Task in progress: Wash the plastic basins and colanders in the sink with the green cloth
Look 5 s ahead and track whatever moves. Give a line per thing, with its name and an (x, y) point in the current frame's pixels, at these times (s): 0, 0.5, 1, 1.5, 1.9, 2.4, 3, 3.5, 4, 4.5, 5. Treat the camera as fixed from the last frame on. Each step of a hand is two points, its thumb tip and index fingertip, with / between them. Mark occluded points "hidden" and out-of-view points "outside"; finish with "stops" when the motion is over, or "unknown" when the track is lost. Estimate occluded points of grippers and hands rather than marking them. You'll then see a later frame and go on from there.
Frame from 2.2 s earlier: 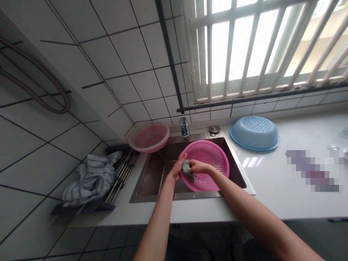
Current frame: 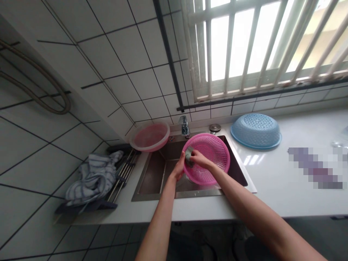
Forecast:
green cloth: (189, 156) (189, 158) (188, 158) (187, 165) (195, 150) (193, 152) (195, 150) (192, 151) (195, 148) (188, 157) (189, 158)
left hand: (183, 152)/(191, 152) (188, 154)/(191, 152) (183, 151)/(188, 153) (184, 152)/(190, 153) (187, 152)/(192, 149) (186, 152)/(192, 150) (187, 152)/(192, 150) (188, 152)/(189, 150) (191, 155)/(189, 150) (185, 152)/(189, 150) (184, 151)/(190, 151)
right hand: (189, 158)/(188, 156) (189, 159)/(189, 157) (188, 162)/(186, 161) (190, 168)/(188, 167) (194, 150)/(193, 148) (194, 150)/(193, 150) (196, 146)/(195, 147) (191, 150)/(193, 152) (193, 147)/(193, 149) (188, 154)/(188, 154) (188, 159)/(188, 158)

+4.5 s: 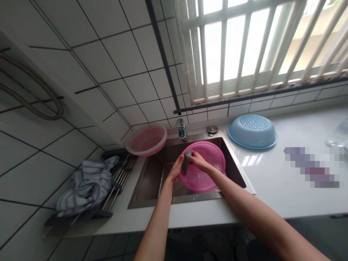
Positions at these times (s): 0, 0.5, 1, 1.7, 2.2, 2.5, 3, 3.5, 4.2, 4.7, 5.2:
green cloth: (186, 161) (187, 162) (185, 167) (191, 154) (187, 163) (187, 169) (189, 157) (193, 152) (191, 153) (191, 153) (185, 168)
right hand: (187, 157)/(187, 157) (187, 162)/(186, 162) (185, 169)/(184, 167) (191, 153)/(190, 152) (186, 162)/(187, 161) (188, 171)/(189, 169) (189, 156)/(191, 158) (192, 148)/(192, 150) (188, 155)/(188, 153) (189, 152)/(189, 149) (184, 163)/(183, 160)

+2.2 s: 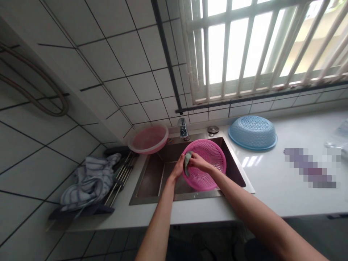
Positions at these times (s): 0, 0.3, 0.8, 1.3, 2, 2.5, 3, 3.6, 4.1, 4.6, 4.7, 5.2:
green cloth: (187, 162) (187, 168) (190, 156) (193, 151) (191, 152) (191, 152) (185, 166) (186, 171) (191, 154) (186, 158) (190, 154) (187, 157)
right hand: (187, 161)/(187, 160) (189, 170)/(189, 167) (189, 155)/(192, 157) (193, 147)/(193, 149) (189, 154)/(188, 152) (190, 151)/(190, 148) (184, 161)/(183, 159) (184, 171)/(185, 170) (190, 154)/(189, 152) (186, 158)/(185, 156) (188, 154)/(187, 151) (187, 156)/(186, 155)

